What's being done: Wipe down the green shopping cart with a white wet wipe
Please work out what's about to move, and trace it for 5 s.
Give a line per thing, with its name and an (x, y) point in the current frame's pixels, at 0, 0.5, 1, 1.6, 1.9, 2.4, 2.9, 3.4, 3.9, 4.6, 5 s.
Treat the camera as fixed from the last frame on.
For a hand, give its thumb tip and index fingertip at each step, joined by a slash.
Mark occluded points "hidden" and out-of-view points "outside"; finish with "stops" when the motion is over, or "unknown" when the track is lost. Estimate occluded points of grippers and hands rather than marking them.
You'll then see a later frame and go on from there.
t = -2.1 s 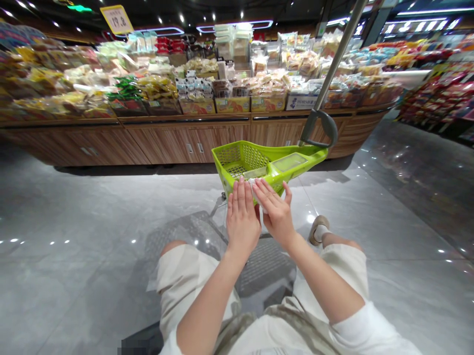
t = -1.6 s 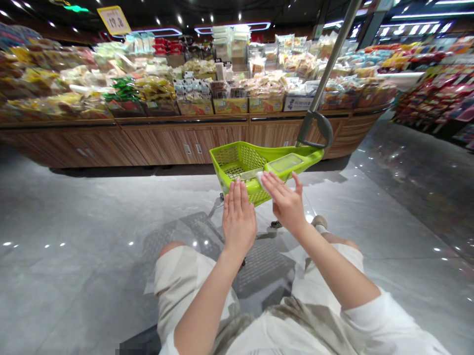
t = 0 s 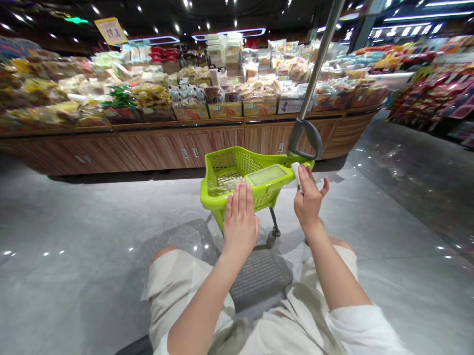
green shopping cart: (250, 179) (250, 180) (249, 181) (249, 180) (247, 180) (242, 176) (238, 178) stops
white wet wipe: (296, 172) (287, 176) (287, 176) (291, 174) (256, 188) (243, 184) (254, 179) (257, 174) (237, 182) (278, 174) (254, 180)
left hand: (251, 215)/(248, 186) (251, 215)/(248, 185) (251, 215)/(248, 185) (251, 215)/(247, 185) (247, 215)/(245, 185) (241, 211)/(238, 182) stops
right hand: (301, 191)/(297, 165) (292, 194)/(289, 170) (292, 193)/(289, 170) (294, 192)/(295, 167) (268, 206)/(255, 187) (256, 205)/(244, 185) (264, 200)/(255, 177) (265, 194)/(258, 170) (251, 200)/(240, 180) (282, 193)/(279, 169) (266, 198)/(255, 178)

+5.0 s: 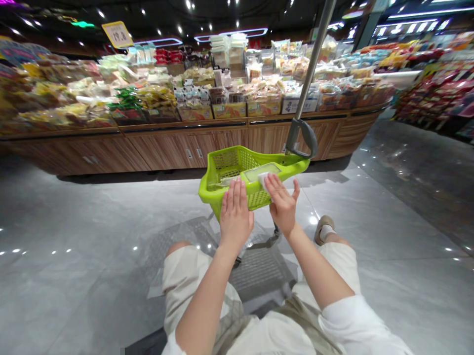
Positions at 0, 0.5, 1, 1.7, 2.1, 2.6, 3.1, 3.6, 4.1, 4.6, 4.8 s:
white wet wipe: (263, 179) (270, 175) (281, 171) (253, 183) (261, 180) (249, 185) (253, 183) (263, 179) (281, 171) (288, 171) (250, 183)
right hand: (275, 198)/(264, 178) (279, 194)/(271, 173) (286, 191)/(281, 168) (268, 201)/(258, 181) (271, 200)/(264, 178) (264, 203)/(253, 184) (268, 200)/(256, 182) (274, 197)/(264, 177) (286, 192)/(282, 169) (291, 191)/(289, 167) (264, 202)/(255, 182)

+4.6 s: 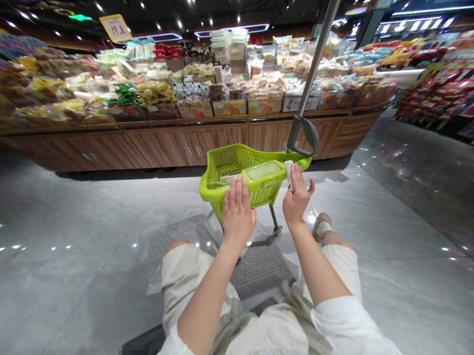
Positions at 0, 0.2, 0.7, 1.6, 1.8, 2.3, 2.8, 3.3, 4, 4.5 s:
green shopping cart: (249, 176) (249, 175) (248, 174) (220, 184) (218, 186) (223, 185) (224, 184) (224, 184) (221, 184) (219, 185)
white wet wipe: (289, 170) (250, 182) (249, 182) (246, 177) (255, 180) (271, 175) (263, 177) (253, 175) stops
left hand: (249, 208)/(244, 179) (249, 206)/(244, 179) (248, 208)/(244, 180) (240, 201)/(240, 174) (235, 203)/(236, 176) (246, 200)/(246, 172) (248, 198)/(248, 171) (247, 197)/(245, 172) (242, 200)/(238, 173) (241, 200)/(236, 173)
right hand: (291, 190)/(290, 165) (264, 201)/(255, 180) (264, 202)/(251, 182) (264, 195)/(248, 177) (270, 197)/(253, 181) (282, 196)/(269, 173) (274, 198)/(263, 175) (262, 198)/(253, 176) stops

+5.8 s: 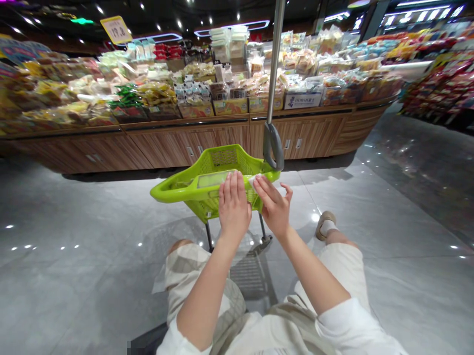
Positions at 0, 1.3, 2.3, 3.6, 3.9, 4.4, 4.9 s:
white wet wipe: (253, 180) (249, 178) (258, 179) (251, 177) (270, 175) stops
right hand: (265, 197)/(252, 180) (259, 198)/(248, 180) (269, 198)/(258, 177) (262, 201)/(249, 178) (280, 197)/(271, 172) (277, 194)/(268, 173) (274, 196)/(267, 175)

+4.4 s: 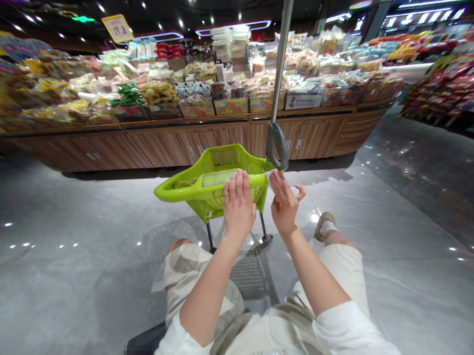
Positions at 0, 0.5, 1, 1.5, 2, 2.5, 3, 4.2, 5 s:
green shopping cart: (224, 184) (223, 184) (223, 184) (229, 185) (229, 188) (231, 182) (257, 182) (272, 195) (259, 196)
white wet wipe: (270, 176) (269, 178) (254, 181) (289, 186) (279, 178) (240, 207) (236, 201) (254, 192) (209, 144)
left hand: (249, 200)/(246, 172) (250, 200)/(245, 172) (249, 199)/(246, 172) (257, 200)/(256, 175) (256, 211)/(245, 195) (197, 193)/(204, 193) (222, 198)/(211, 175) (228, 197)/(208, 165) (212, 204)/(205, 169)
right hand: (278, 194)/(269, 173) (275, 197)/(268, 175) (267, 198)/(258, 178) (286, 195)/(291, 177) (293, 188)/(281, 179) (242, 217)/(230, 207) (250, 213)/(233, 202) (261, 196)/(250, 188) (219, 168)/(194, 174)

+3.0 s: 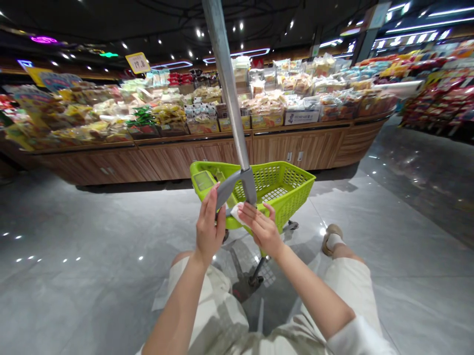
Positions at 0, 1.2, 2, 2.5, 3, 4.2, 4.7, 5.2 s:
green shopping cart: (256, 194) (270, 207) (259, 207) (256, 204) stops
white wet wipe: (238, 212) (255, 204) (215, 162) (220, 185) (215, 162) (220, 166) (220, 180) (215, 156)
left hand: (225, 209)/(216, 189) (231, 208)/(214, 179) (216, 215)/(210, 183) (201, 201)/(209, 186) stops
right hand: (251, 223)/(236, 213) (261, 207)/(251, 200) (223, 182)/(202, 188) (230, 190)/(215, 196) (231, 179)/(208, 185) (230, 182)/(214, 185) (228, 188)/(214, 189) (228, 177)/(209, 177)

